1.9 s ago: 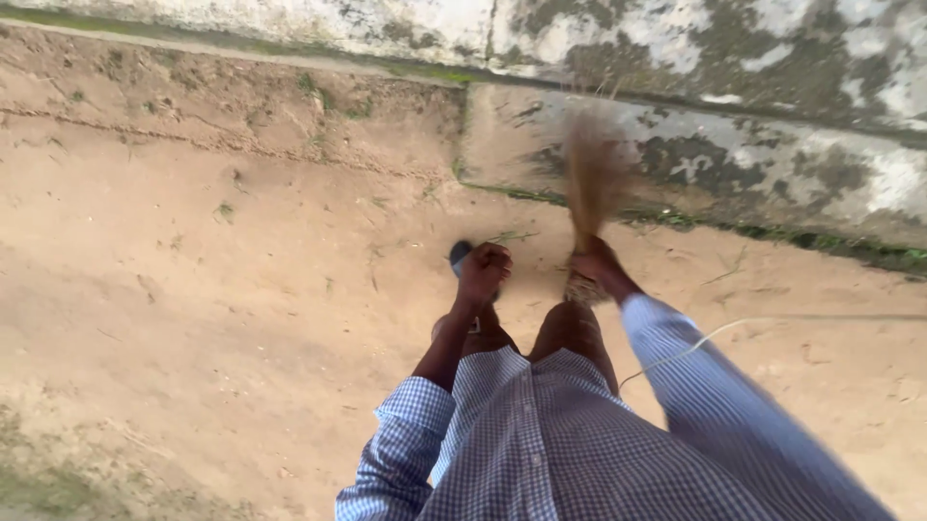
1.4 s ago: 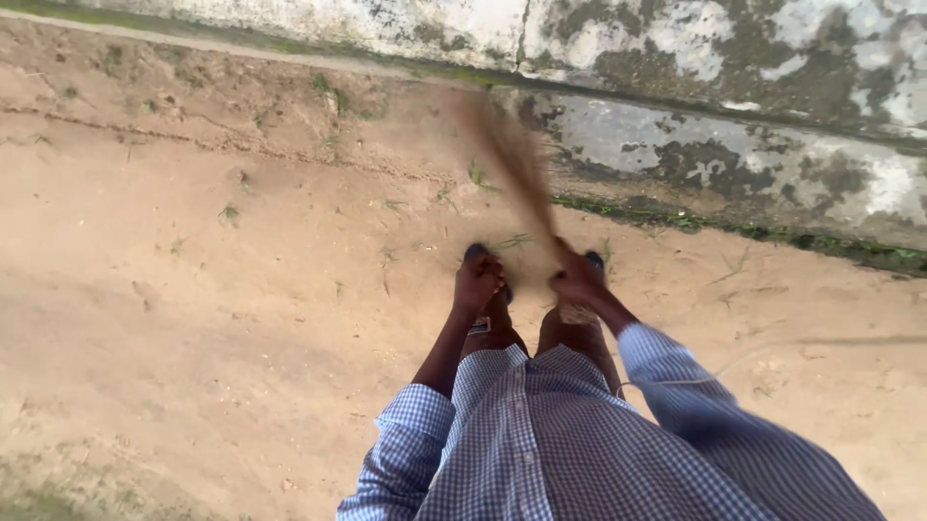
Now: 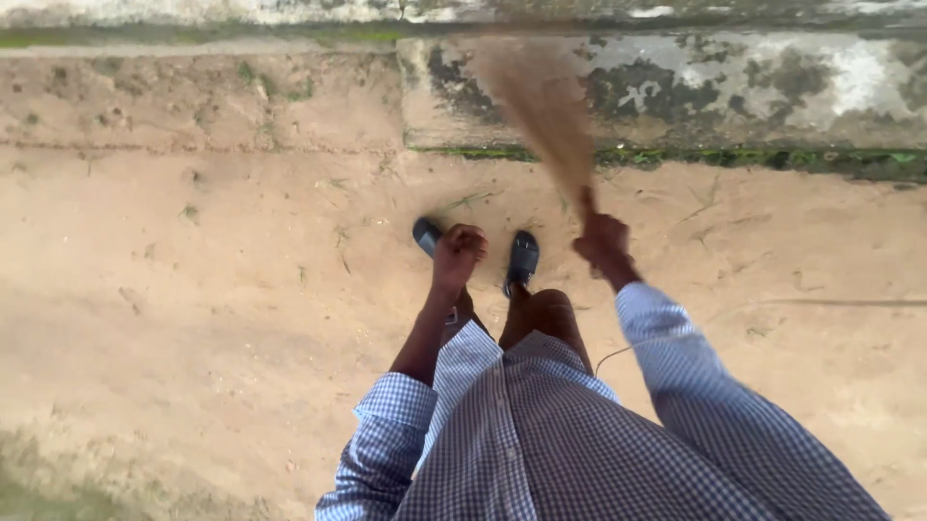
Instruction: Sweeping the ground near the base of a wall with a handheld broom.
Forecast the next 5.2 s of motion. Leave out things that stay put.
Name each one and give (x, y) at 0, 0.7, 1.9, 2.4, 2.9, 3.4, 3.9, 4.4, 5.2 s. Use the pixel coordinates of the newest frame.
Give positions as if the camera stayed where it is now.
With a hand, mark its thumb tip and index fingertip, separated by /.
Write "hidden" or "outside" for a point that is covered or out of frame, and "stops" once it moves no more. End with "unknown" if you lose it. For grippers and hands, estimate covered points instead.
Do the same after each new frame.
straw hand broom: (558, 145) (500, 193) (475, 142) (496, 164) (564, 178) (496, 172) (447, 143) (320, 139) (236, 52)
left hand: (477, 238)/(481, 234) (482, 246)/(486, 242) (469, 243)/(471, 239) (471, 247)/(475, 242) (472, 259)/(477, 258) (410, 260)/(414, 258) (373, 240)/(378, 236) (362, 171)/(372, 179) (323, 72)/(322, 70)
right hand: (580, 243)/(587, 192) (564, 248)/(539, 210) (530, 202)/(509, 166) (573, 219)/(544, 179) (554, 271)/(577, 222) (493, 274)/(517, 225) (464, 236)/(478, 182) (406, 200)/(370, 153) (288, 93)/(303, 91)

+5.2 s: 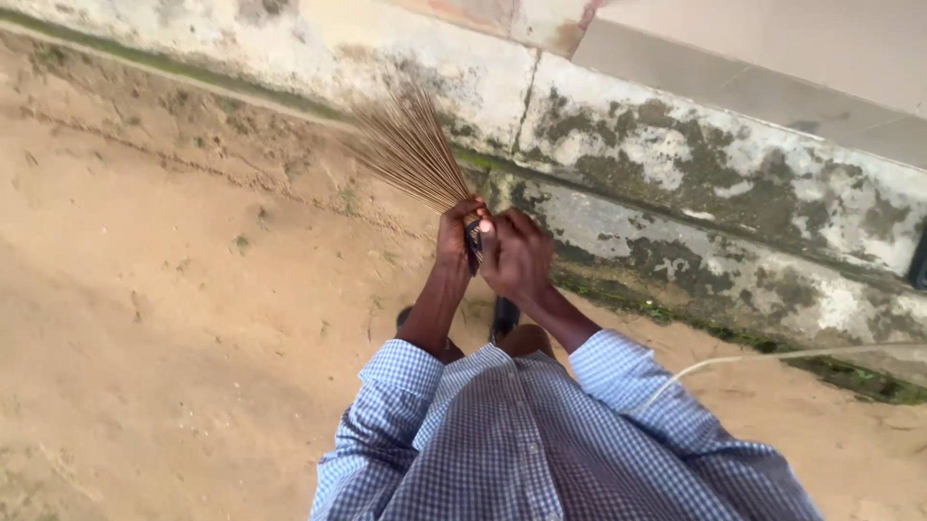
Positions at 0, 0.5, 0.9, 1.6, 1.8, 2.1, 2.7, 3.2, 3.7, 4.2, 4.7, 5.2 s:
straw hand broom: (437, 177) (420, 155) (445, 151) (513, 154) (505, 157) (499, 158) (441, 160) (497, 149) (614, 165) (559, 171) (538, 176) (519, 166)
left hand: (479, 200)/(478, 198) (452, 185)/(452, 193) (475, 178)/(481, 179) (537, 190)/(545, 194) (529, 181)/(536, 186) (527, 180)/(526, 189) (459, 186)/(472, 194) (523, 177)/(529, 182) (601, 215)/(588, 221) (548, 214)/(539, 224) (485, 211)/(489, 206) (419, 202)/(424, 198)
right hand: (487, 225)/(489, 223) (477, 202)/(455, 222) (451, 239)/(460, 232) (575, 221)/(558, 227) (581, 231)/(564, 237) (539, 232)/(545, 231) (475, 232)/(469, 237) (570, 196)/(545, 208) (584, 241)/(601, 221) (554, 239)/(570, 206) (530, 239)/(538, 217) (494, 223)/(506, 215)

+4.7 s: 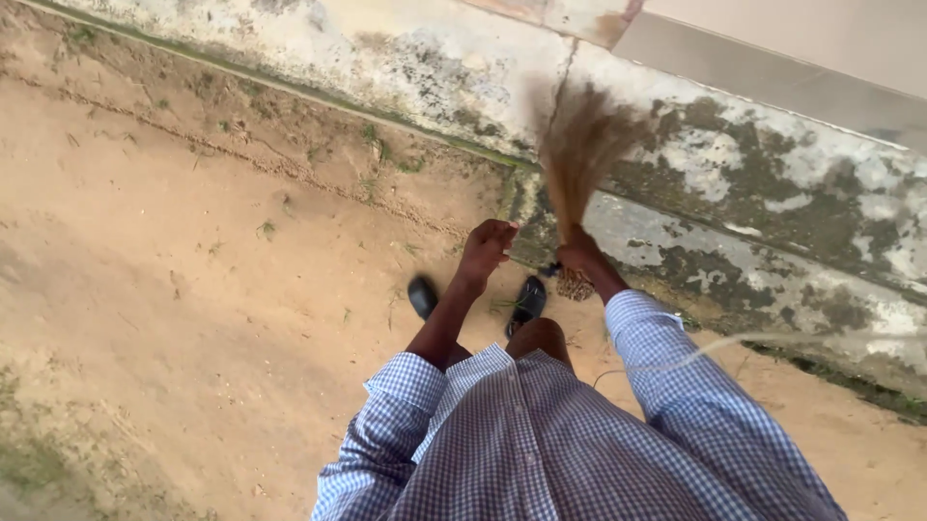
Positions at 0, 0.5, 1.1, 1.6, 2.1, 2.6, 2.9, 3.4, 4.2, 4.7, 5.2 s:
straw hand broom: (571, 185) (550, 178) (528, 151) (407, 101) (423, 81) (422, 84) (383, 163) (402, 174) (390, 94) (451, 87) (426, 92)
left hand: (508, 237)/(514, 229) (439, 223)/(446, 217) (384, 187)/(388, 191) (391, 147)/(398, 151) (382, 140)/(389, 152) (352, 157)/(362, 167) (353, 177)/(363, 185) (331, 205)/(339, 212) (310, 141)/(321, 148) (327, 89)/(338, 97) (312, 77)/(320, 86)
right hand: (557, 253)/(568, 229) (519, 239)/(532, 228) (485, 211)/(515, 198) (444, 198)/(451, 145) (472, 166)/(471, 124) (432, 171)/(444, 122) (426, 228)/(425, 192) (411, 248)/(420, 207) (390, 164)/(401, 124) (404, 146)/(453, 132) (378, 146)/(428, 125)

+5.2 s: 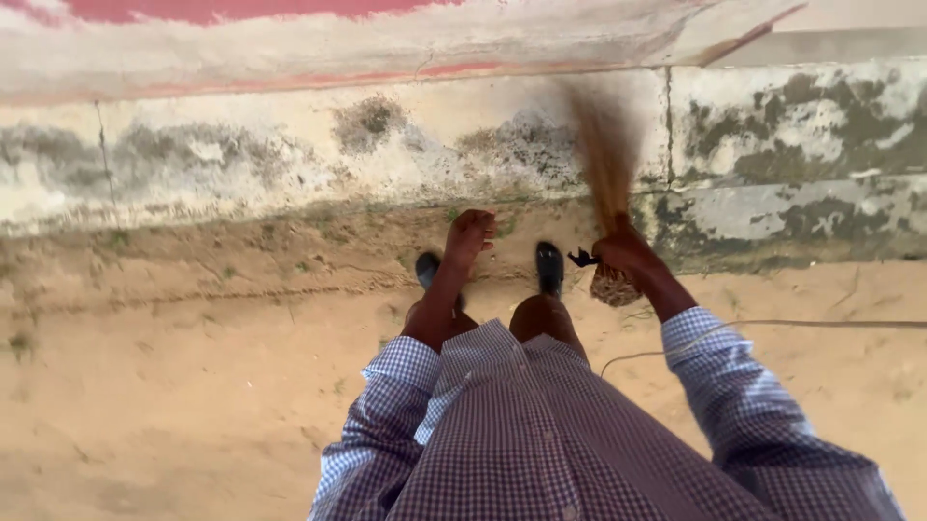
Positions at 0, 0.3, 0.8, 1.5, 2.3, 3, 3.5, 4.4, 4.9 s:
straw hand broom: (611, 185) (489, 180) (551, 194) (528, 213) (437, 230) (403, 182) (510, 175) (332, 176) (371, 177)
left hand: (491, 213)/(493, 217) (451, 220)/(453, 220) (424, 228)/(427, 235) (412, 280)/(414, 278) (308, 280)/(315, 278) (339, 248)/(342, 247) (340, 232)/(345, 232) (255, 214)/(263, 216) (195, 213)/(211, 220)
right hand: (590, 252)/(612, 211) (484, 259)/(497, 217) (523, 257)/(545, 220) (503, 290)/(528, 245) (414, 286)/(426, 273) (376, 249)/(405, 220) (459, 219)/(500, 203) (335, 233)/(348, 204) (329, 222)/(345, 230)

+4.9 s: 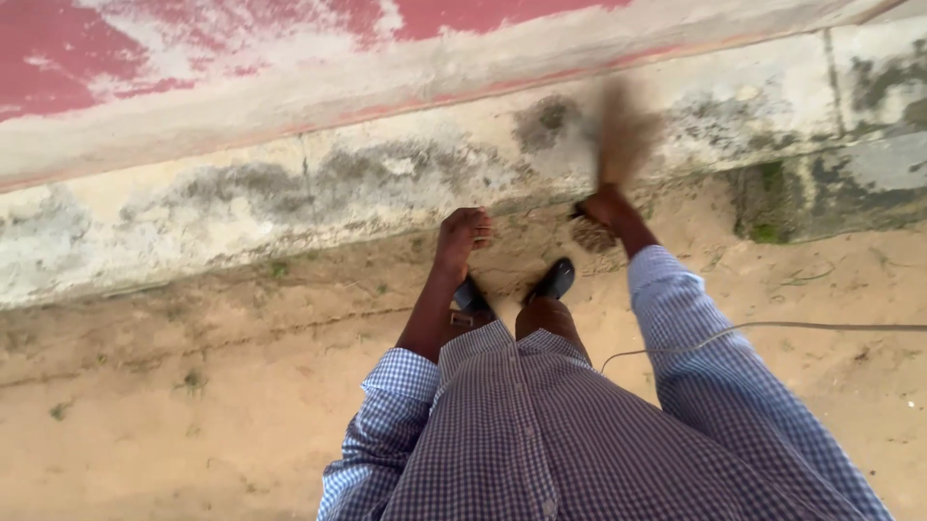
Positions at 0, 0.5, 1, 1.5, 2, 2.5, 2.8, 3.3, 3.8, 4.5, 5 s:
straw hand broom: (616, 159) (609, 184) (567, 211) (536, 243) (599, 214) (572, 189) (431, 246) (522, 198) (565, 182) (523, 174) (350, 248)
left hand: (482, 208)/(484, 216) (477, 220)/(480, 224) (494, 240)/(496, 246) (515, 265)/(517, 267) (488, 271)/(492, 274) (409, 271)/(418, 274) (395, 265)/(400, 267) (402, 258)/(409, 259) (427, 239)/(432, 241) (390, 254)/(392, 255) (328, 261)/(333, 261)
right hand: (569, 209)/(582, 215) (581, 237)/(602, 241) (597, 264)/(600, 228) (571, 293)/(563, 253) (570, 269)/(582, 268) (543, 241)/(564, 238) (461, 299)/(466, 264) (478, 263)/(496, 224) (538, 241)/(546, 202) (504, 246)/(514, 217) (393, 292)/(391, 254)

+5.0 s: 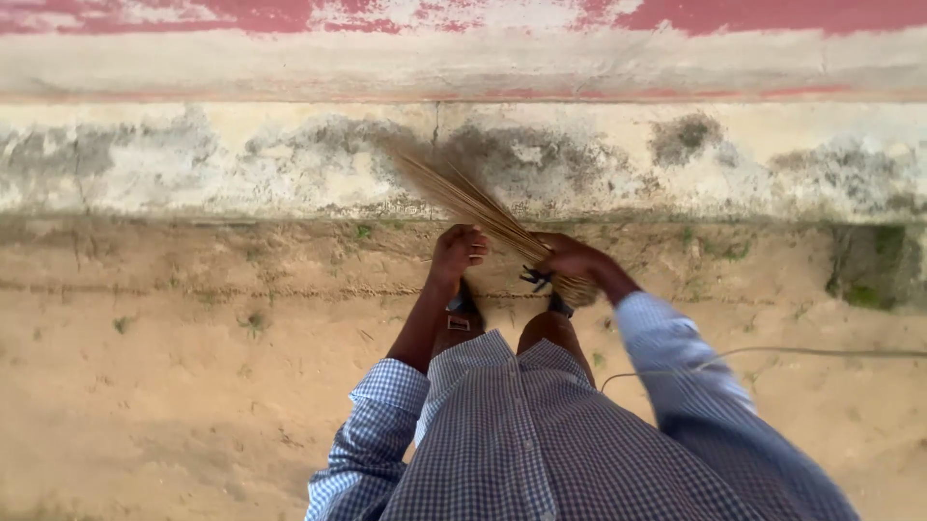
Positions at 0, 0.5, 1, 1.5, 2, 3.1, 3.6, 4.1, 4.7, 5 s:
straw hand broom: (492, 221) (618, 239) (565, 248) (465, 295) (553, 183) (344, 254) (417, 181) (395, 235) (352, 239) (340, 286)
left hand: (477, 229)/(479, 231) (492, 248)/(494, 253) (496, 303)/(500, 302) (484, 299)/(488, 300) (411, 286)/(416, 288) (357, 269)/(368, 271) (334, 287)/(345, 285) (341, 286)/(351, 284) (339, 289)/(349, 288) (356, 281)/(366, 298)
right hand: (532, 273)/(527, 236) (586, 291)/(600, 279) (594, 328)/(602, 275) (539, 351)/(520, 304) (526, 224)/(536, 218) (403, 306)/(397, 266) (383, 233)/(416, 200) (412, 305)/(421, 251) (389, 285)/(384, 263) (406, 339)/(392, 301)

